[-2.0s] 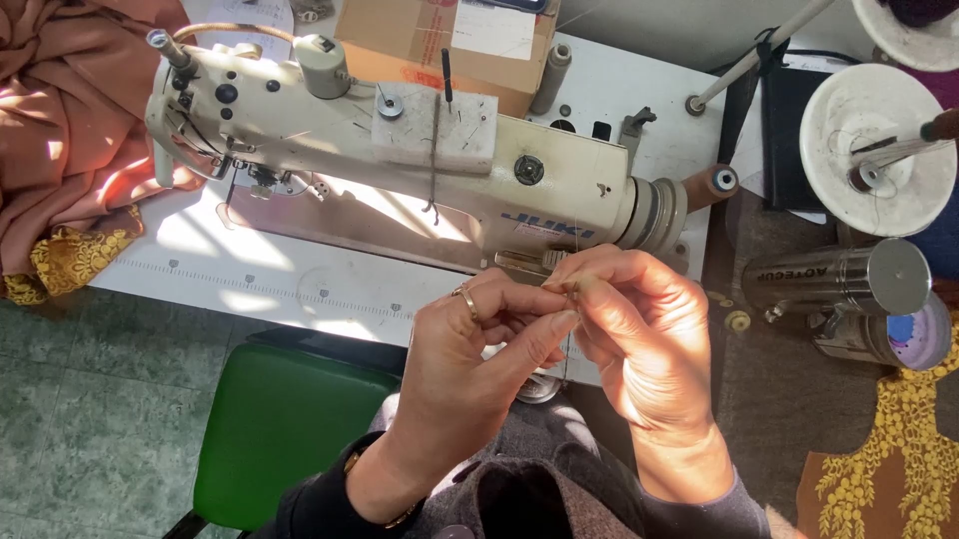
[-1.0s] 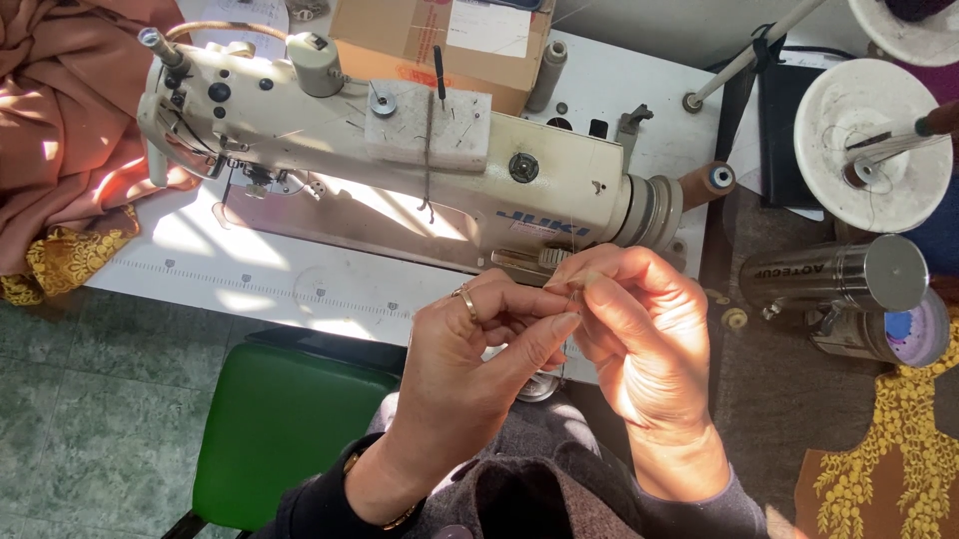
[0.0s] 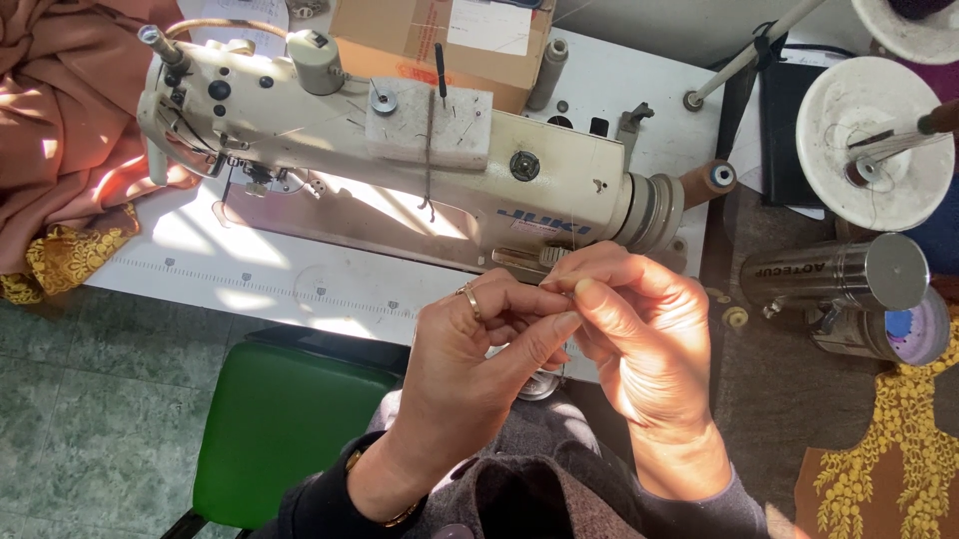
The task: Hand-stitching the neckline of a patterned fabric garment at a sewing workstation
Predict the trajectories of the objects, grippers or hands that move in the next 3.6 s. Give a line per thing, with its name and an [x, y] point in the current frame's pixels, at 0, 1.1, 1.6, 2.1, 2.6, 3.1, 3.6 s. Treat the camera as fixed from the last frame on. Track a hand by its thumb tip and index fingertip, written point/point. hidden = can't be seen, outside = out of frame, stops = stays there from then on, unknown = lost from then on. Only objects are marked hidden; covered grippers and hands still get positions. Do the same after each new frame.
sewing needle with thread: [572, 299] [584, 256] [586, 252] [569, 226] [585, 210] [430, 200] [318, 198]
left hand: [574, 323]/[574, 316] [580, 251]/[582, 250] [594, 262]/[592, 227] [548, 215]/[556, 230] [557, 209]/[562, 228] [418, 198]/[431, 211] [301, 206]/[316, 209]
right hand: [587, 292]/[577, 302] [576, 264]/[590, 269] [581, 260]/[593, 263] [592, 244]/[588, 235] [611, 177]/[601, 182] outside outside

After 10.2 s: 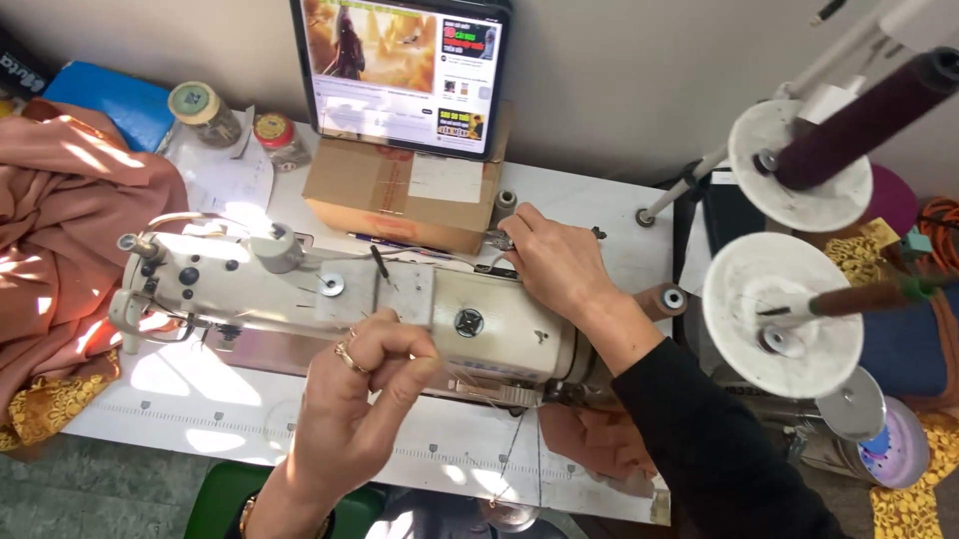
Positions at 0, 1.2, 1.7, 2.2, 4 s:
sewing needle with thread: [441, 359] [679, 467] [779, 503] [741, 503] outside
red thread snips: [499, 241] [786, 497] [776, 482] stops
left hand: [427, 363]/[434, 362] [668, 466]/[669, 454] [775, 507]/[774, 501] [730, 491]/[718, 487] [463, 448]/[462, 447]
right hand: [507, 251]/[510, 232] [779, 496]/[791, 489] [785, 528]/[753, 441] [782, 534]/[772, 527] unknown

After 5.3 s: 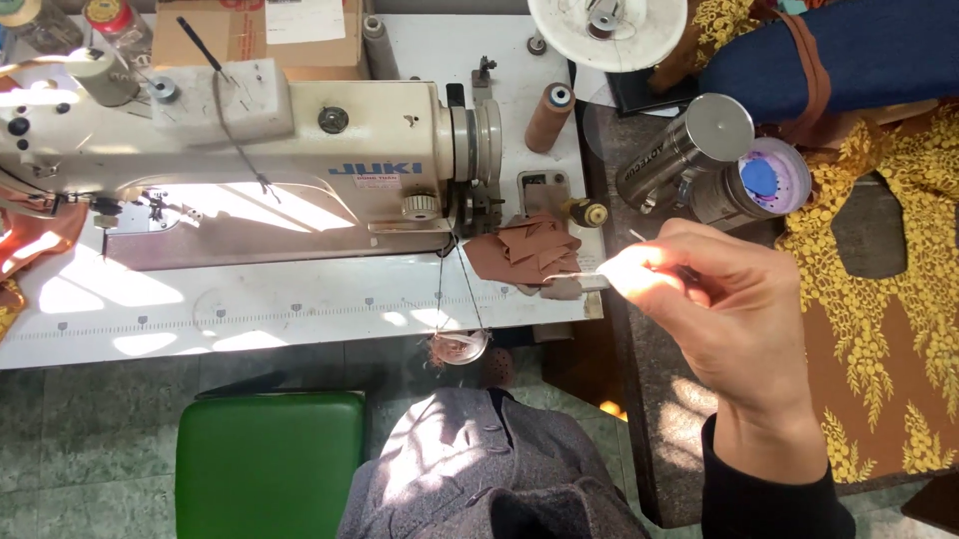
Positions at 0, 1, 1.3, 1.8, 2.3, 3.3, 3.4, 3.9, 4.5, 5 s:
sewing needle with thread: [635, 237] [589, 280] [580, 311] [665, 353] [688, 414] outside outside outside outside outside
left hand: [568, 389]/[568, 306] [574, 317]/[578, 323] [578, 301]/[572, 292] [623, 386]/[616, 380] [666, 434]/[645, 427] [554, 320]/[551, 318] [530, 327]/[527, 330] [485, 330]/[485, 333] [445, 335]/[443, 335] [723, 375]/[695, 344]
right hand: [620, 271]/[619, 269] [600, 271]/[601, 267] [580, 338]/[584, 356] [659, 369]/[660, 376] [668, 426]/[670, 428] outside outside outside outside outside

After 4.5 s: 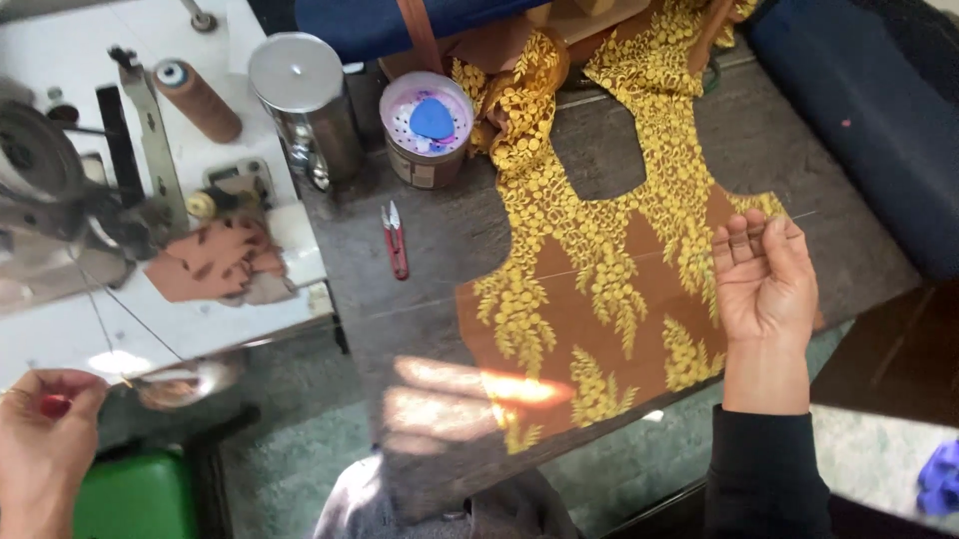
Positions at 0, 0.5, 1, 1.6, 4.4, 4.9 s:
sewing needle with thread: [791, 220] [715, 196] [689, 263] [692, 261] hidden hidden
left hand: [104, 386]/[98, 387] [351, 360]/[294, 336] [686, 305]/[674, 275] [501, 363]/[501, 359] unknown
right hand: [777, 222]/[777, 227] [717, 207]/[725, 208] [705, 270]/[710, 270] [710, 208]/[717, 211] unknown

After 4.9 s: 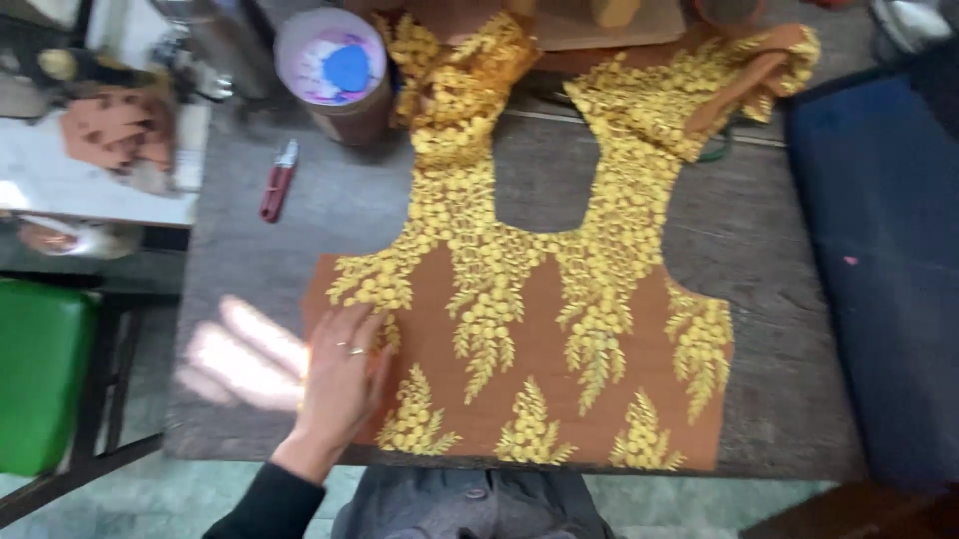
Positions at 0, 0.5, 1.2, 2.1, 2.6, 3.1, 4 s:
sewing needle with thread: hidden hidden [744, 291] [641, 228] [564, 198] [569, 202] [560, 207]
left hand: [388, 345]/[384, 314] [380, 326]/[357, 280] [393, 315]/[359, 262] [405, 311]/[384, 259] stops

